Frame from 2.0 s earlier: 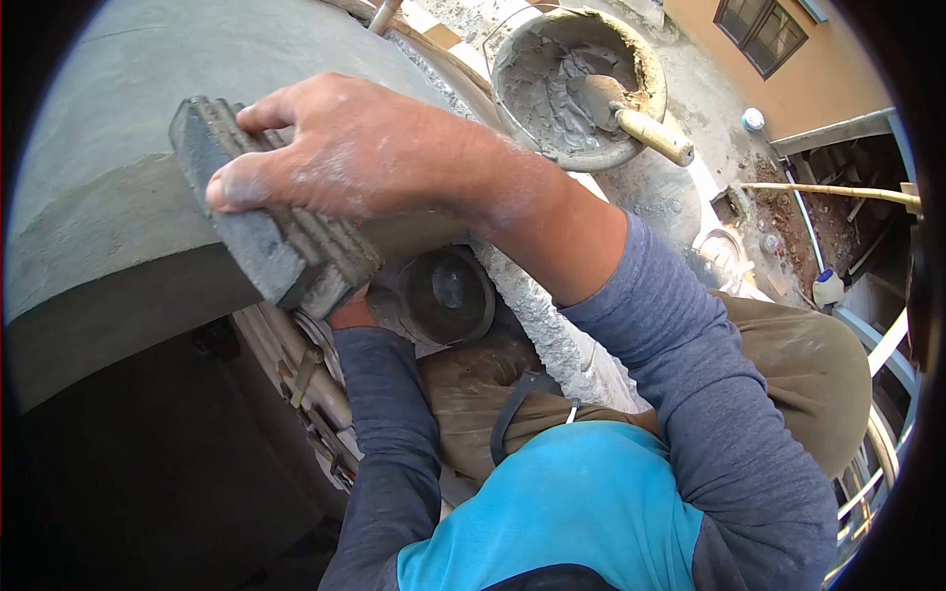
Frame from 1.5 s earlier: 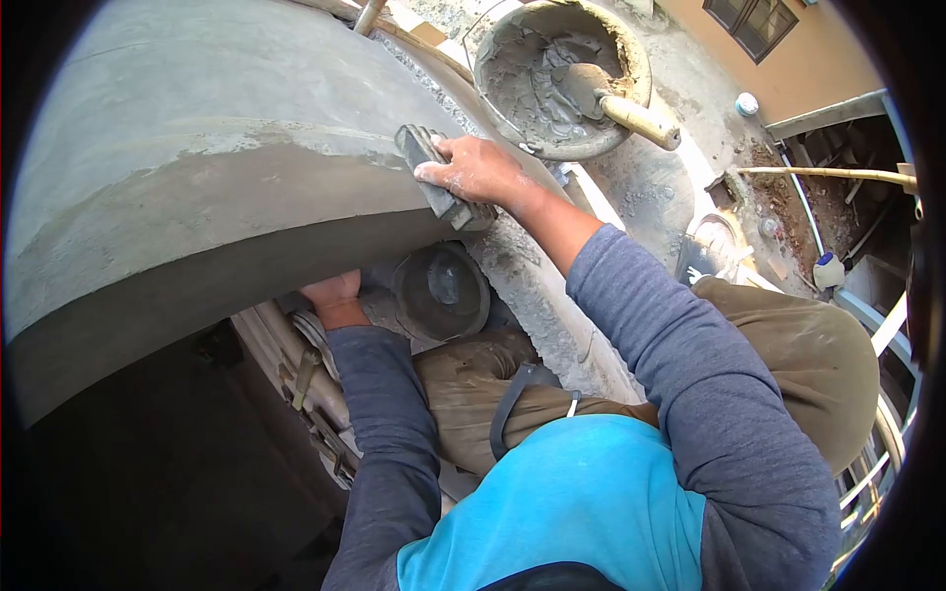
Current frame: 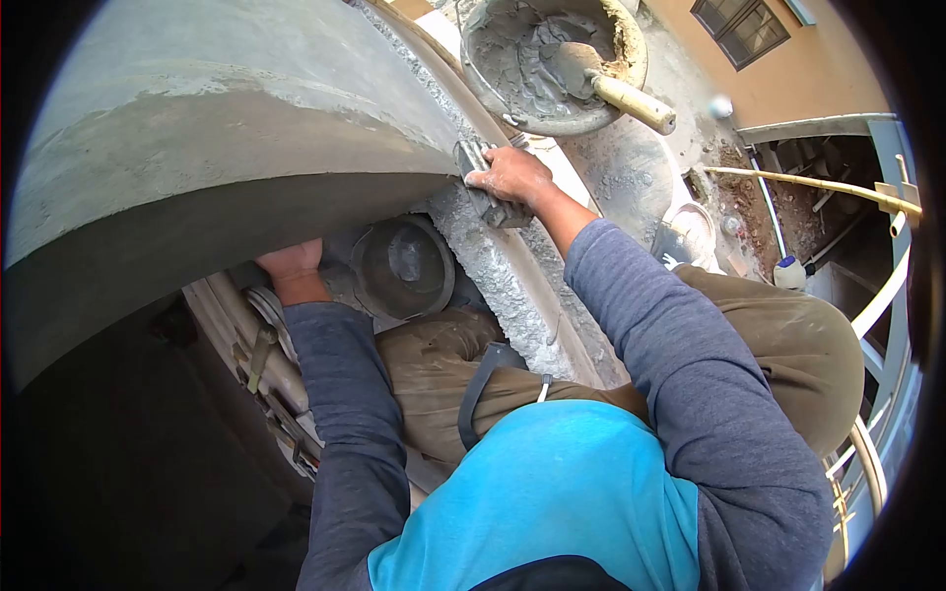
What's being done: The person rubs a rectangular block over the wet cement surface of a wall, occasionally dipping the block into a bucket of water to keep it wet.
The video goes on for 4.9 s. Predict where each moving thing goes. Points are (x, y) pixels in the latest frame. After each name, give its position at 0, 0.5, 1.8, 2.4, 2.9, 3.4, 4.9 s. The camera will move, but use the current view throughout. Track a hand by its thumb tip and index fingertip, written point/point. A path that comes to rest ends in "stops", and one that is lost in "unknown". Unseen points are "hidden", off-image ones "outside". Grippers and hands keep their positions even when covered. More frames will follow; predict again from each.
dark grooved rectangular block: (491, 182) (462, 290) (366, 283) (290, 339) (54, 127) (86, 161) (332, 144)
left hand: (232, 214)/(260, 169) (191, 286)/(209, 253) (184, 355)/(192, 315) (185, 306)/(194, 262) (197, 273)/(210, 211) (161, 325)/(179, 233) (256, 272)/(279, 244)
right hand: (467, 175)/(488, 152) (463, 301)/(457, 251) (382, 321)/(357, 267) (340, 393)/(274, 292) unknown

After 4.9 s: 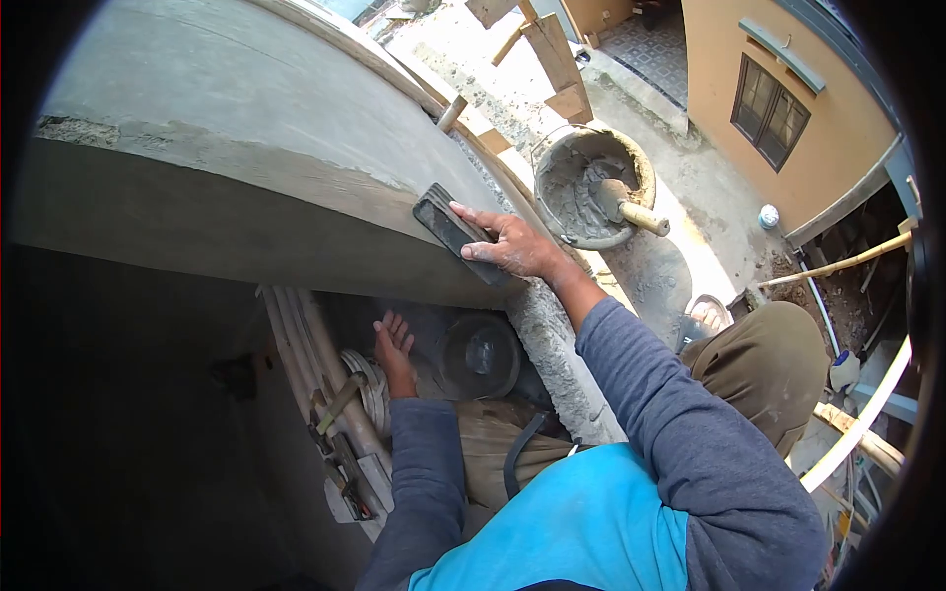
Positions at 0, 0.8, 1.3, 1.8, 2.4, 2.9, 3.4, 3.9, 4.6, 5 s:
dark grooved rectangular block: (460, 233) (364, 182) (343, 174) (283, 153) (261, 140) (344, 182) (419, 198) (442, 218) (440, 212) (450, 211)
left hand: (372, 320)/(389, 309) (375, 319)/(390, 309) (352, 316)/(372, 298) (104, 278)/(128, 220) (37, 271)/(71, 210) (222, 300)/(261, 238) (361, 302)/(391, 270) (371, 298)/(399, 270) stops
right hand: (460, 250)/(449, 199) (396, 223)/(362, 155) (359, 207)/(341, 145) (306, 186)/(287, 122) (271, 163)/(274, 107) (374, 225)/(359, 157) (433, 230)/(417, 176) (452, 250)/(425, 197) (449, 239)/(423, 190) (457, 240)/(433, 193)

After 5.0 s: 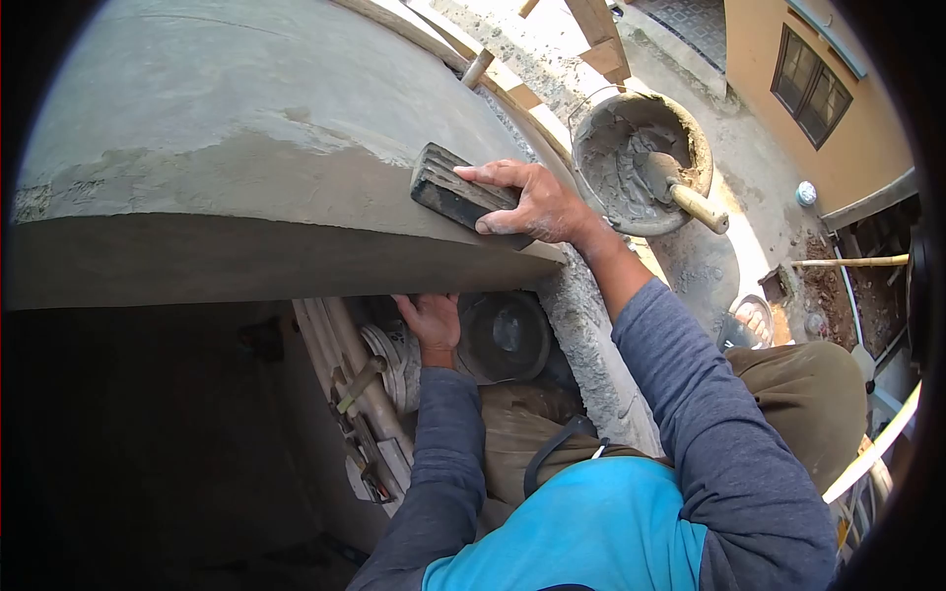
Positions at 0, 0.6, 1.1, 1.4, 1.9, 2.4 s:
dark grooved rectangular block: (471, 197) (419, 181) (418, 196) (505, 215) (546, 241) (545, 241)
right hand: (481, 233)/(450, 174) (441, 210)/(427, 154) (448, 240)/(420, 170) (498, 227)/(495, 183) (532, 235)/(540, 204) (528, 230)/(543, 207)

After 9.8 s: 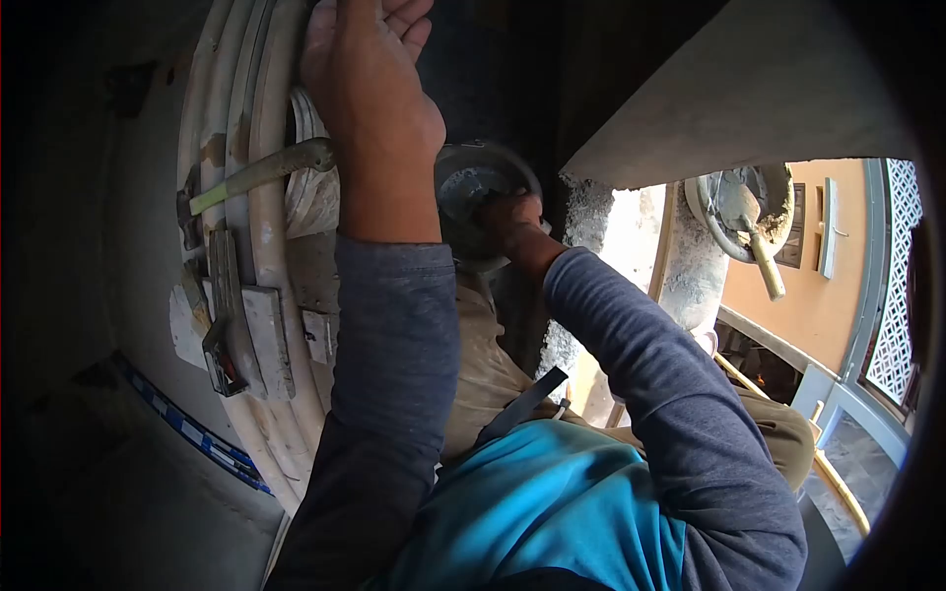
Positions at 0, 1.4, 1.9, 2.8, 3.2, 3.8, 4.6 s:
dark grooved rectangular block: hidden hidden hidden (276, 258) (476, 213) (482, 201) hidden
small grey plastic cup: (464, 192) hidden (464, 194) (230, 86) stops
left hand: outside (320, 15)/(356, 4) outside (289, 14)/(290, 20) (178, 102)/(207, 74) (215, 52)/(256, 35) outside
right hand: (489, 226)/(496, 206) (464, 185)/(474, 177) (481, 179)/(489, 179) outside (482, 223)/(461, 196) (496, 249)/(499, 175) unknown

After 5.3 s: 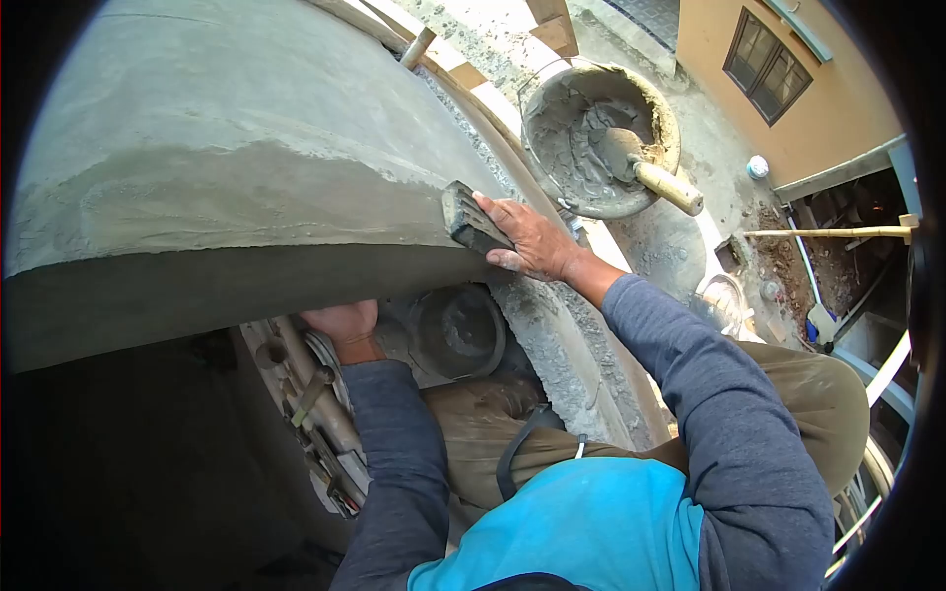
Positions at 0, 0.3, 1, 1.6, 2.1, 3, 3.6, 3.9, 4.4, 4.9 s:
dark grooved rectangular block: (480, 225) (359, 180) (508, 230) (491, 225) (506, 232) (500, 238) (423, 187) (523, 242) (361, 187) (248, 252)
left hand: (283, 280)/(305, 236) (280, 278)/(299, 231) (286, 277)/(309, 228) (280, 281)/(307, 232) (278, 282)/(309, 230) (277, 284)/(307, 230) (286, 262)/(311, 213) (280, 283)/(307, 231) (287, 264)/(312, 216) (288, 279)/(309, 233)
right hand: (490, 264)/(482, 191) (390, 237)/(358, 118) (500, 237)/(512, 197) (476, 221)/(491, 189) (490, 221)/(506, 196) (489, 224)/(495, 196) (331, 179)/(362, 132) (501, 225)/(522, 205) (325, 185)/(361, 127) (271, 151)/(317, 83)

